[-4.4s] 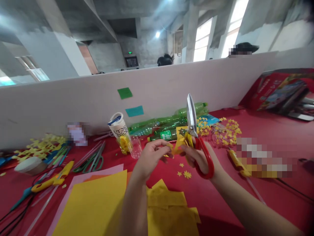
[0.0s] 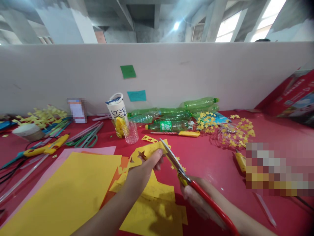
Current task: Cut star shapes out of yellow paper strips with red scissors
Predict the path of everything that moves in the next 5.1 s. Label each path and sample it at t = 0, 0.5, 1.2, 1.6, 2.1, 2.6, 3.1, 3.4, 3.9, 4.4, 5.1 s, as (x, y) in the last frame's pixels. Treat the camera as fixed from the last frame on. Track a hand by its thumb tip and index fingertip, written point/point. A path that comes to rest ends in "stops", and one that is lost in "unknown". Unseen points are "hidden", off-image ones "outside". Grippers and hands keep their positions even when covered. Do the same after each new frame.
yellow paper strip with star cutouts: (145, 153) (144, 151) (145, 150) (144, 149) (147, 165) (147, 165) (146, 166) (145, 165) (144, 167) stops

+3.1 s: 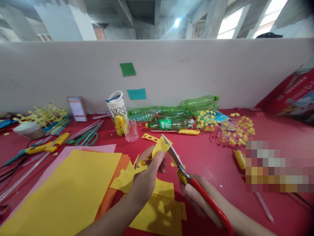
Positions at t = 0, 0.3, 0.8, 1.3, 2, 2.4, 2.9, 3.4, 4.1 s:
yellow paper strip with star cutouts: (146, 163) (145, 162) (144, 164) (144, 166) (143, 166) (146, 147) (140, 136) (143, 133) (151, 126)
left hand: (163, 150)/(165, 163) (161, 150)/(163, 163) (160, 150)/(161, 162) (162, 150)/(163, 165) (161, 150)/(162, 164) (156, 147)/(159, 158) (156, 143)/(160, 152) (157, 141)/(159, 156) (155, 140)/(157, 149)

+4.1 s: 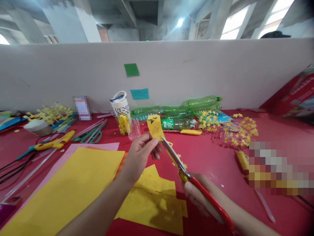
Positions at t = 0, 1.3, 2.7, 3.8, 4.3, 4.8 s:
yellow paper strip with star cutouts: (154, 125) (156, 126) (148, 133) (148, 134) (148, 138) (149, 140)
left hand: (158, 139)/(160, 147) (159, 140)/(160, 148) (162, 142)/(162, 156) (164, 143)/(163, 159) (165, 144)/(165, 161) (165, 145)/(166, 160)
right hand: (183, 181)/(191, 197) (179, 181)/(191, 196) (184, 181)/(190, 199) (185, 182)/(192, 202) (185, 185)/(191, 204) (186, 180)/(188, 200)

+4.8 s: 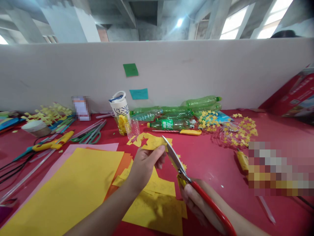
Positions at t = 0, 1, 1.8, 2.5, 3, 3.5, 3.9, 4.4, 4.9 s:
yellow paper strip with star cutouts: (148, 141) (157, 128) (163, 129) (168, 133) (168, 133) (167, 134) (163, 129) stops
left hand: (164, 146)/(165, 161) (155, 140)/(155, 150) (160, 144)/(162, 151) (158, 142)/(158, 152) (157, 142)/(157, 152) (157, 142)/(157, 153) (162, 146)/(161, 158) (162, 148)/(160, 161) (162, 147)/(160, 161)
right hand: (185, 181)/(187, 202) (179, 183)/(193, 202) (183, 183)/(192, 201) (183, 183)/(191, 202) (179, 185)/(194, 200) (180, 185)/(192, 200) (183, 185)/(192, 203) (185, 183)/(191, 203) (183, 182)/(195, 200)

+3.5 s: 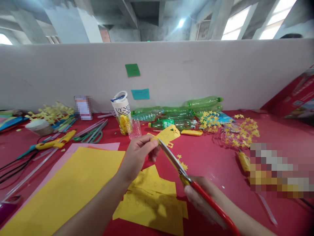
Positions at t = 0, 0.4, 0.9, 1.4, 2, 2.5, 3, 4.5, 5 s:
yellow paper strip with star cutouts: (169, 134) (164, 129) (163, 129) (163, 129) (170, 130) (176, 141) (175, 145) (175, 153) (174, 152)
left hand: (158, 141)/(158, 153) (163, 146)/(162, 158) (163, 148)/(162, 160) (164, 147)/(162, 161) (160, 142)/(161, 156) (160, 141)/(160, 149) (158, 142)/(159, 150) (155, 143)/(153, 151) (155, 143)/(154, 152)

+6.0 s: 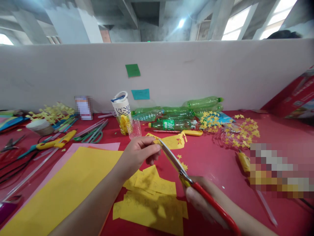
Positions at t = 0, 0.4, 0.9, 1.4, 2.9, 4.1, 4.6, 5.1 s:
yellow paper strip with star cutouts: (174, 142) (173, 138) (175, 140) (178, 148) (161, 150) (160, 150) (169, 155) (164, 159)
left hand: (160, 146)/(157, 157) (162, 145)/(161, 156) (161, 145)/(160, 156) (159, 141)/(160, 150) (156, 143)/(157, 151) (155, 141)/(155, 148) (158, 144)/(158, 152) (158, 142)/(156, 151)

